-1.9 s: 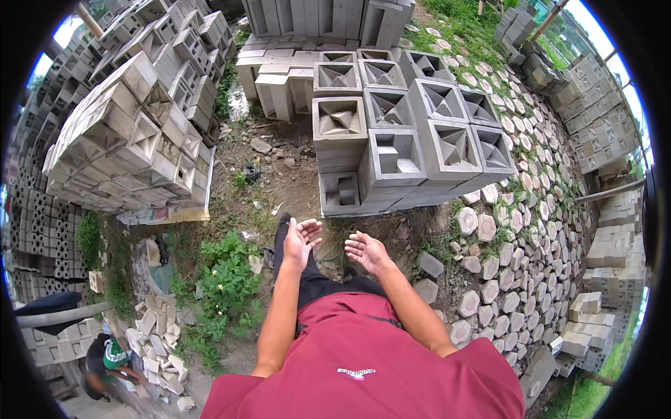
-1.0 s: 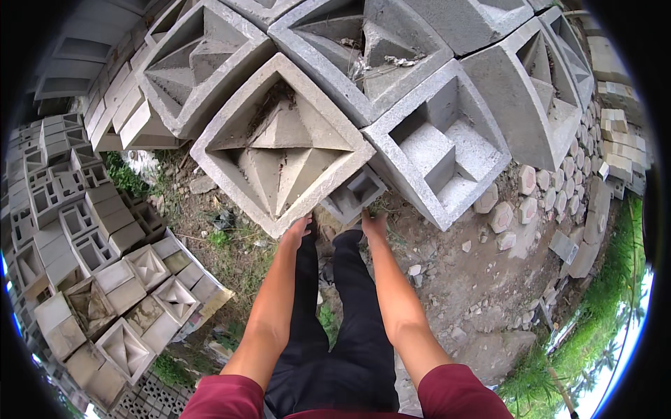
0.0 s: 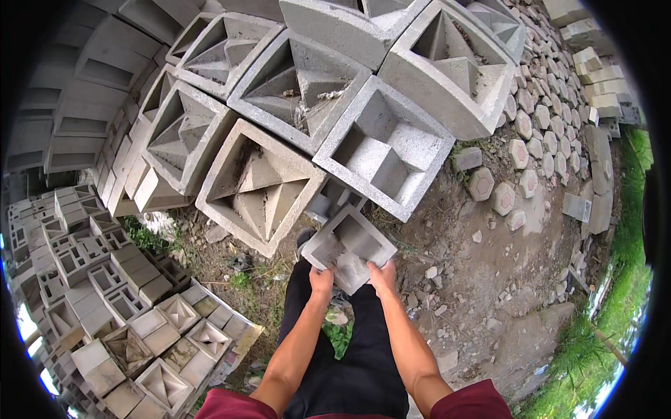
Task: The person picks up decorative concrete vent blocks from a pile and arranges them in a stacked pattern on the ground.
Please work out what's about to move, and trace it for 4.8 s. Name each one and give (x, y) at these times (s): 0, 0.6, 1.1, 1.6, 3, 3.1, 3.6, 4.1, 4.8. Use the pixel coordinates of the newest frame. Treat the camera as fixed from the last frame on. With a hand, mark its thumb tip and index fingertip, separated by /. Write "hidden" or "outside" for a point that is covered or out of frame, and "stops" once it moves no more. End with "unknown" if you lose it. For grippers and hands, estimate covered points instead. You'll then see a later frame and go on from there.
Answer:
gray square concrete vent block: (348, 248) (412, 355) (463, 382) (523, 390) (587, 321) (588, 324) (592, 305) (606, 286) (589, 249)
left hand: (334, 267)/(328, 260) (371, 291)/(387, 302) (458, 336)/(457, 347) (549, 346)/(535, 356) (596, 295)/(588, 302) (596, 298)/(588, 306) (596, 285)/(591, 290) (605, 266)/(603, 272) (580, 246)/(579, 248)
right hand: (370, 263)/(379, 255) (429, 368)/(438, 355) (472, 379)/(464, 356) (510, 389)/(515, 369) (574, 340)/(576, 325) (574, 343)/(577, 328) (582, 324)/(580, 313) (601, 298)/(600, 290) (591, 243)/(587, 242)

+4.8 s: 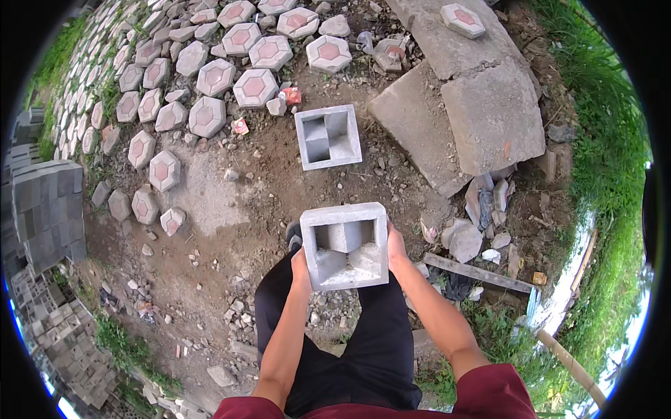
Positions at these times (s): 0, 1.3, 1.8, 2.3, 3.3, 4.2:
gray square concrete vent block: (345, 247) (331, 182) stops
left hand: (305, 244)/(318, 247) (301, 177)/(306, 172) (278, 141)/(288, 130) (295, 166)/(300, 159) (299, 166)/(306, 164) (272, 142)/(280, 134)
right hand: (387, 221)/(373, 223) (355, 162)/(347, 166) (373, 132)/(362, 125) (359, 164)/(359, 157) (346, 172)/(352, 162) (371, 140)/(368, 136)

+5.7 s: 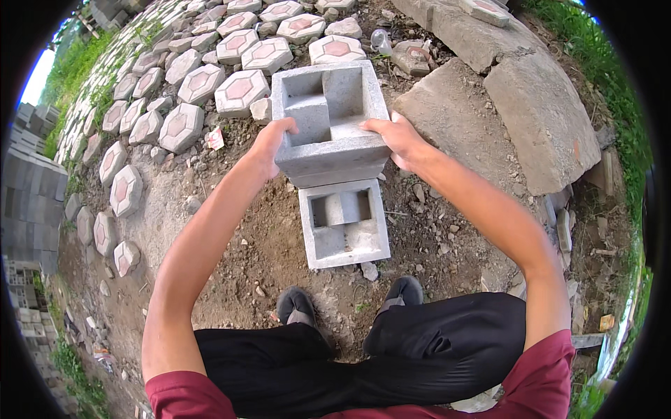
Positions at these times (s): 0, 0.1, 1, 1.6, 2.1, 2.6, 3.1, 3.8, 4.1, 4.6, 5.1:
left hand: (297, 128)/(299, 129) (298, 128)/(303, 130) (276, 101)/(288, 99) (275, 104)/(290, 100) (275, 105)/(289, 101) (276, 103)/(291, 99) (279, 118)/(294, 114) (283, 124)/(297, 119) (284, 141)/(297, 137) (279, 121)/(292, 117) (279, 134)/(292, 130)
right hand: (363, 124)/(366, 116) (363, 124)/(366, 115) (377, 79)/(357, 85) (372, 82)/(357, 90) (369, 83)/(352, 84) (373, 84)/(354, 85) (380, 93)/(357, 98) (366, 104)/(353, 107) (373, 118)/(355, 121) (380, 103)/(359, 114) (374, 96)/(359, 112)

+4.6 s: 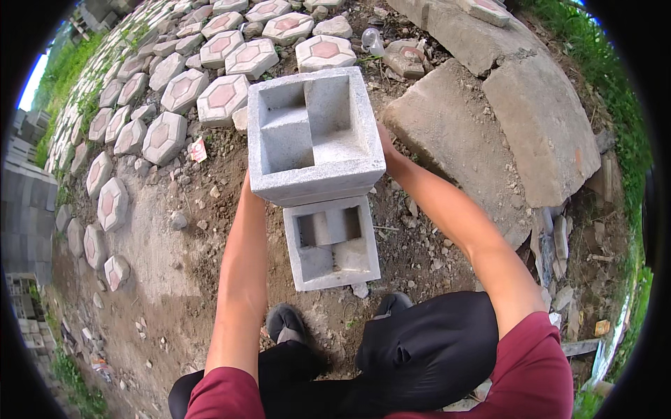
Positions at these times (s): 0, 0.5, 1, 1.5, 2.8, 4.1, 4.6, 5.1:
left hand: (262, 135)/(277, 129) (264, 147)/(278, 141) (263, 152)/(277, 147) (258, 180)/(271, 172) (295, 206)/(285, 202) (269, 209)/(278, 205) (268, 207)/(283, 204) (274, 204)/(287, 205)
right hand: (371, 113)/(349, 123) (365, 105)/(348, 121) (358, 110)/(344, 115) (379, 151)/(363, 148) (360, 199)/(367, 173) (361, 218)/(364, 206) (369, 214)/(367, 204) (373, 218)/(370, 210)

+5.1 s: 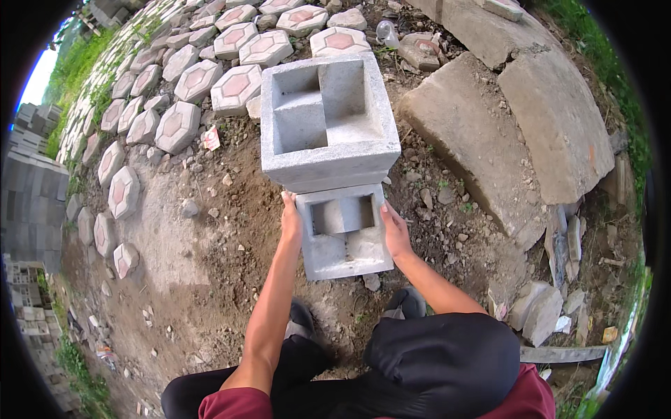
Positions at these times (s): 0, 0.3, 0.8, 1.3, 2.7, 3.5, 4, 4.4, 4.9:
light gray square concrete vent block: (328, 112) (328, 112) (328, 112) (328, 112) (322, 114) (320, 112) (320, 115) (305, 116) (305, 116)
left hand: (279, 193)/(292, 194) (273, 196)/(295, 189) (305, 202)/(293, 183) (234, 142)/(268, 134) (253, 128)/(273, 118) (251, 92)/(259, 96) (264, 98)/(264, 97) (128, 168)/(151, 156) unknown
right hand: (381, 207)/(378, 199) (390, 205)/(376, 199) (371, 189)/(383, 157) (418, 127)/(392, 114) (382, 100)/(355, 100) (361, 76)/(362, 66) (363, 85)/(373, 70) (298, 20)/(387, 23) unknown

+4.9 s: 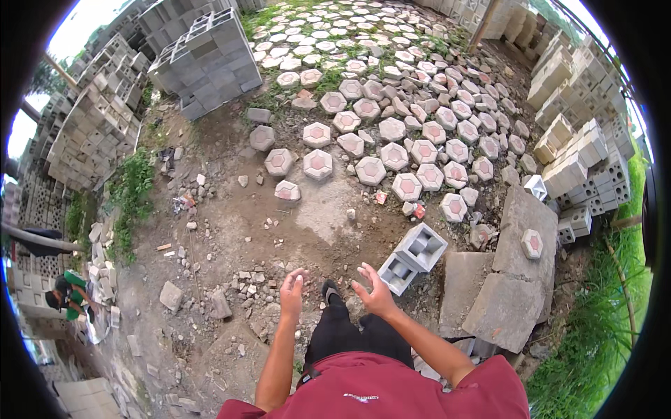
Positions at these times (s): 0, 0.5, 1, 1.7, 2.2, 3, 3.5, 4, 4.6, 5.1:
gray square concrete vent block: (191, 106) (191, 106) (191, 106) (191, 106) (191, 106) (191, 106) (191, 106) (202, 101) (186, 99) (164, 74)
left hand: (305, 274)/(309, 266) (230, 260)/(236, 255) (200, 168)/(207, 165) (163, 138)/(168, 136) (147, 121)/(152, 120) (154, 102)/(161, 103) (190, 104)/(189, 110) (196, 108)/(195, 109) (178, 105)/(183, 111) (162, 81)/(168, 84)
right hand: (361, 281)/(371, 262) (273, 225)/(273, 220) (234, 140)/(235, 144) (185, 117)/(188, 120) (169, 98)/(171, 102) (167, 90)/(176, 90) (198, 101)/(207, 106) (207, 107)/(212, 110) (192, 102)/(196, 104) (168, 72)/(174, 72)

